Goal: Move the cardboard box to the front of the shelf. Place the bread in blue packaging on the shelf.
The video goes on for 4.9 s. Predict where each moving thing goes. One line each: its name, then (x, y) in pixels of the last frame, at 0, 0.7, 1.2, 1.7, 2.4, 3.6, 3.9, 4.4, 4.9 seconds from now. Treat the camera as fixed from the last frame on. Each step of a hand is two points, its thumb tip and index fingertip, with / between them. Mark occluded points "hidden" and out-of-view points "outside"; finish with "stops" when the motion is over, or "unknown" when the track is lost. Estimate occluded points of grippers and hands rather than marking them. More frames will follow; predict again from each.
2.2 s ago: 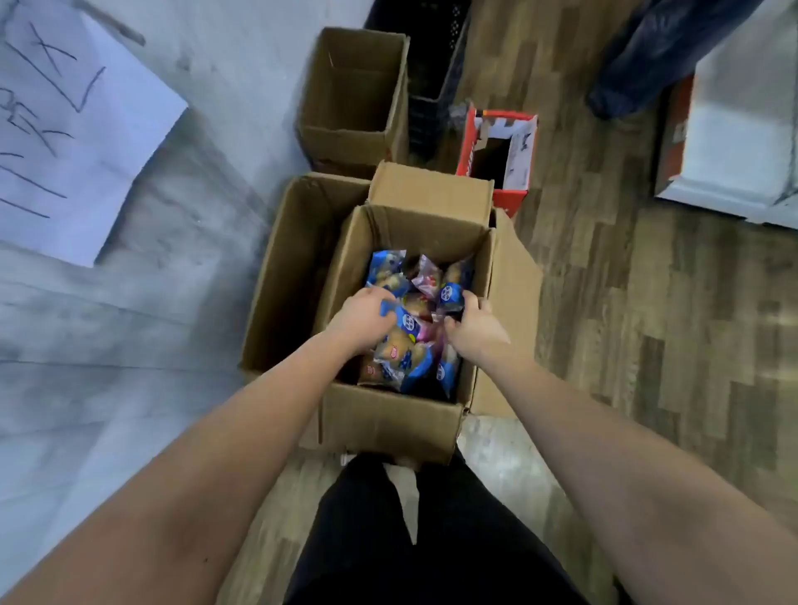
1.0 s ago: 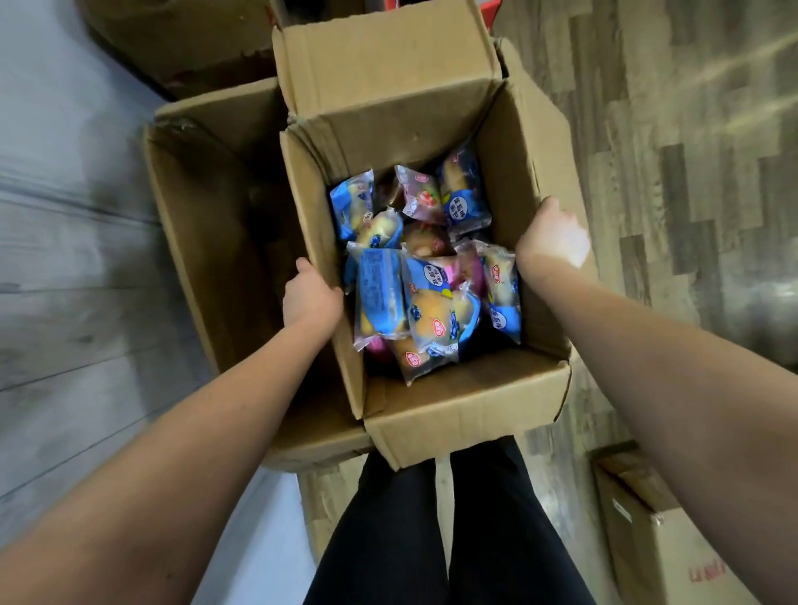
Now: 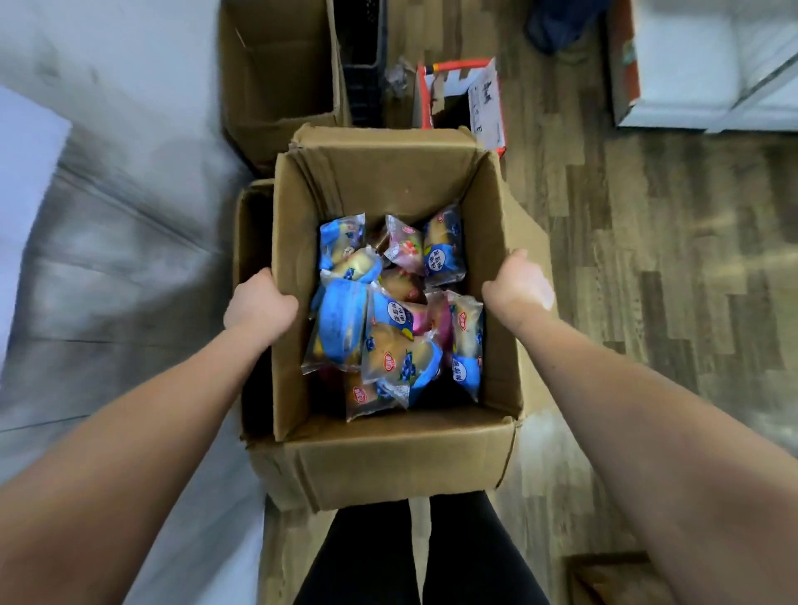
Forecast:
open cardboard box of packaged bread: (393, 306) (585, 264) outside outside outside outside outside outside outside
left hand: (289, 297)/(283, 286) (413, 91)/(375, 38) (772, 155)/(760, 83) outside outside outside outside outside outside
right hand: (495, 282)/(516, 264) outside outside outside unknown

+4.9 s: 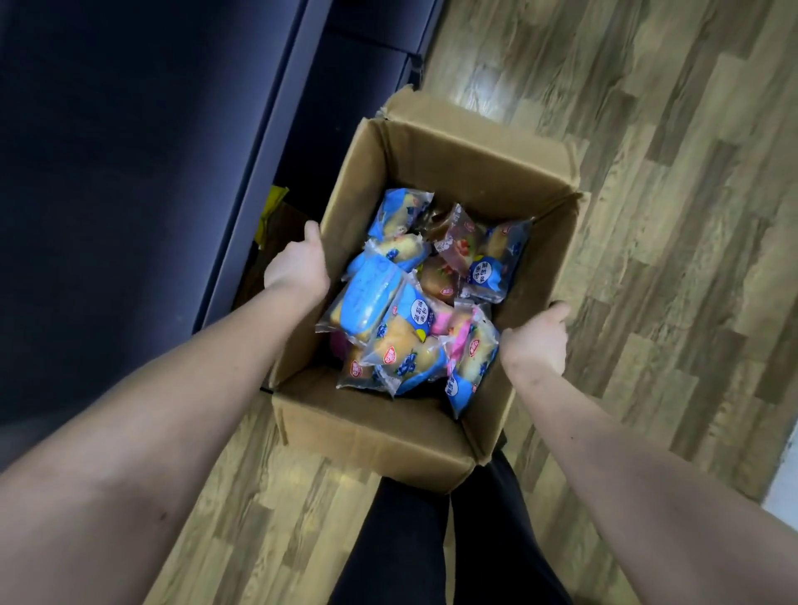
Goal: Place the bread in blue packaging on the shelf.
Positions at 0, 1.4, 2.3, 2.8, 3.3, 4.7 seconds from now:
open cardboard box of packaged bread: (426, 293) (292, 308) stops
bread in blue packaging: (401, 331) (401, 331) (401, 331) (401, 331) (406, 337) outside
bread in blue packaging: (367, 296) (367, 296) (367, 296) (367, 296) (362, 302) outside
left hand: (315, 266)/(309, 235) (414, 369)/(396, 355) (433, 418)/(402, 394) (407, 384)/(380, 366) (421, 341)/(376, 320) (141, 602)/outside
right hand: (514, 331)/(555, 310) (455, 317)/(428, 293) (456, 360)/(410, 339) (428, 340)/(391, 321) (388, 303)/(356, 293) unknown

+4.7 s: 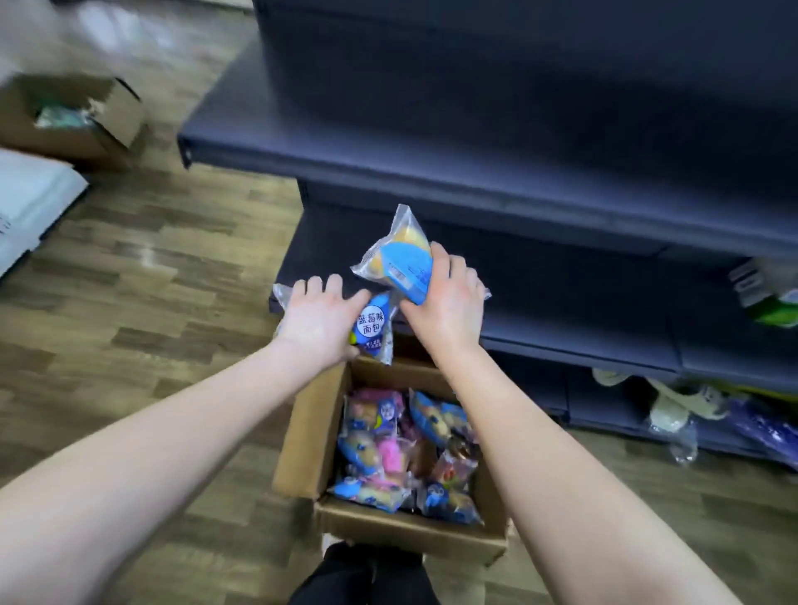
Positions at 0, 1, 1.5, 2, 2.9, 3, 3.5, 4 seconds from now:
bread in blue packaging: (343, 321) (349, 83) (344, 65) (337, 38) (327, 51) stops
bread in blue packaging: (411, 264) (513, 94) (466, 108) (481, 113) (515, 124) (523, 119) (504, 147) (527, 91)
left hand: (361, 350)/(363, 289) (377, 127)/(368, 62) (385, 110)/(370, 50) (413, 93)/(426, 16) (491, 121)/(499, 96) (503, 111)/(503, 92) (513, 96)/(501, 106) (506, 97)/(500, 103)
right hand: (402, 302)/(435, 247) (495, 99)/(539, 29) (427, 120)/(458, 71) (457, 123)/(490, 76) (528, 132)/(557, 84) (542, 126)/(572, 71) (481, 188)/(535, 79) (494, 111)/(603, 4)

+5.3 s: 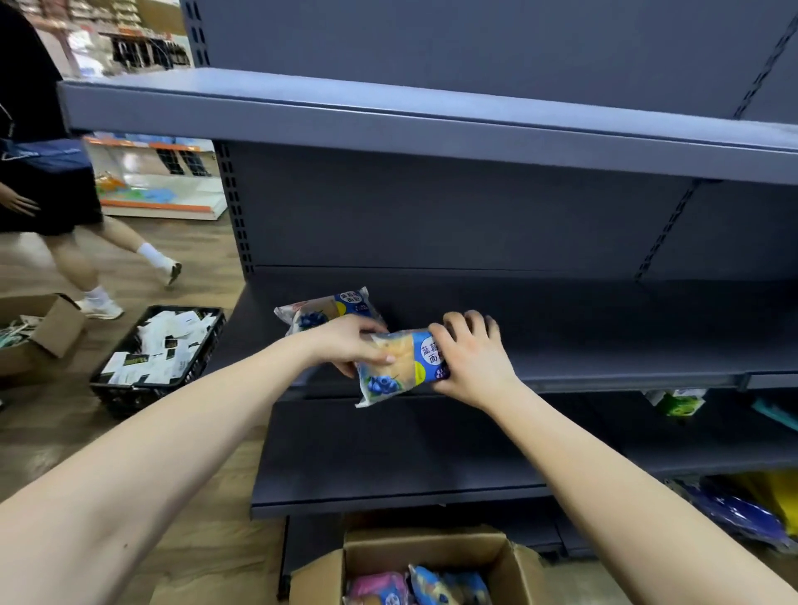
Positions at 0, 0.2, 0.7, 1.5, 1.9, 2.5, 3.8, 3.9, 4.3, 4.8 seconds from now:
bread in blue packaging: (330, 314) (330, 314) (321, 314) (327, 311) (303, 301) (291, 276) (294, 267) stops
bread in blue packaging: (404, 363) (383, 371) (353, 336) (391, 331) (369, 315) (354, 289) (352, 295) (348, 294) (295, 304) (246, 325)
left hand: (394, 358)/(392, 334) (377, 366)/(374, 341) (294, 313)/(288, 297) (348, 331)/(337, 287) (321, 318)/(313, 278) (291, 291)/(301, 259) (302, 288)/(296, 246) (295, 290)/(288, 246) (282, 315)/(280, 268) (234, 352)/(230, 300)
right hand: (437, 396)/(438, 336) (411, 405)/(406, 337) (383, 374)/(382, 316) (412, 370)/(423, 326) (391, 348)/(402, 309) (374, 322)/(386, 291) (373, 336)/(384, 303) (369, 331)/(379, 298) (315, 325)/(316, 290) (268, 344)/(257, 302)

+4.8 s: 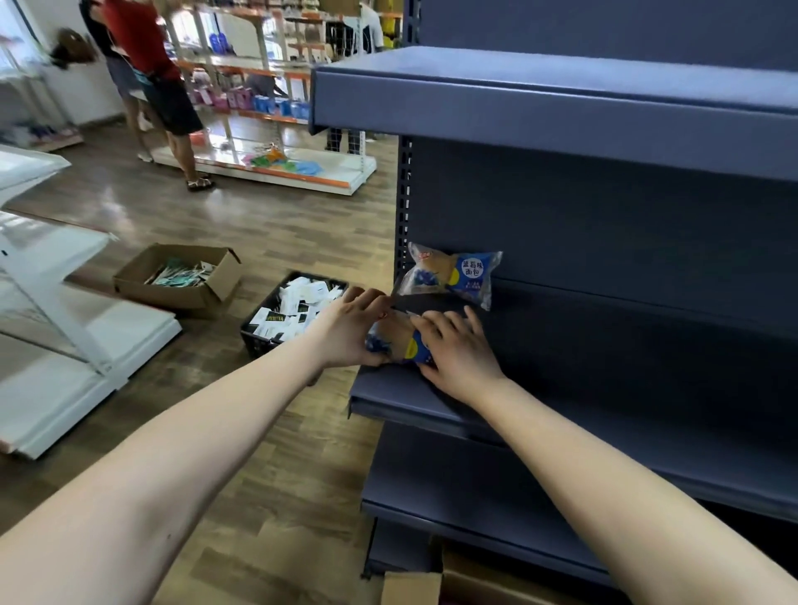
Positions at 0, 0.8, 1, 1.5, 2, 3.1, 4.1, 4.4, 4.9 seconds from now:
bread in blue packaging: (405, 338) (443, 305) (443, 302) (444, 299) (445, 299) (439, 295) stops
left hand: (385, 362)/(387, 303) (409, 311)/(417, 258) (410, 308)/(417, 254) (418, 316)/(403, 256) (480, 332)/(473, 272) outside/(693, 602) outside outside outside
right hand: (420, 360)/(415, 311) (457, 325)/(466, 272) (458, 320)/(469, 270) (457, 321)/(479, 271) (520, 343)/(542, 299) outside outside outside outside

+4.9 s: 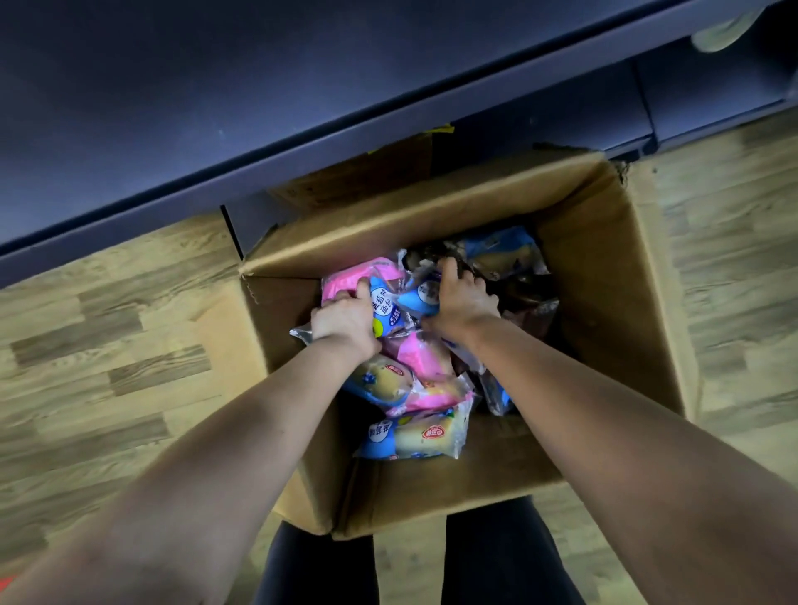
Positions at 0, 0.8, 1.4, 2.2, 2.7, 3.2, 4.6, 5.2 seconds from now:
bread in blue packaging: (358, 316) (70, 386) hidden hidden hidden hidden hidden hidden
bread in blue packaging: (439, 299) (634, 247) hidden hidden hidden hidden hidden hidden
left hand: (376, 343)/(360, 280) (257, 419)/(132, 122) unknown
right hand: (421, 321)/(440, 271) (563, 335)/outside unknown

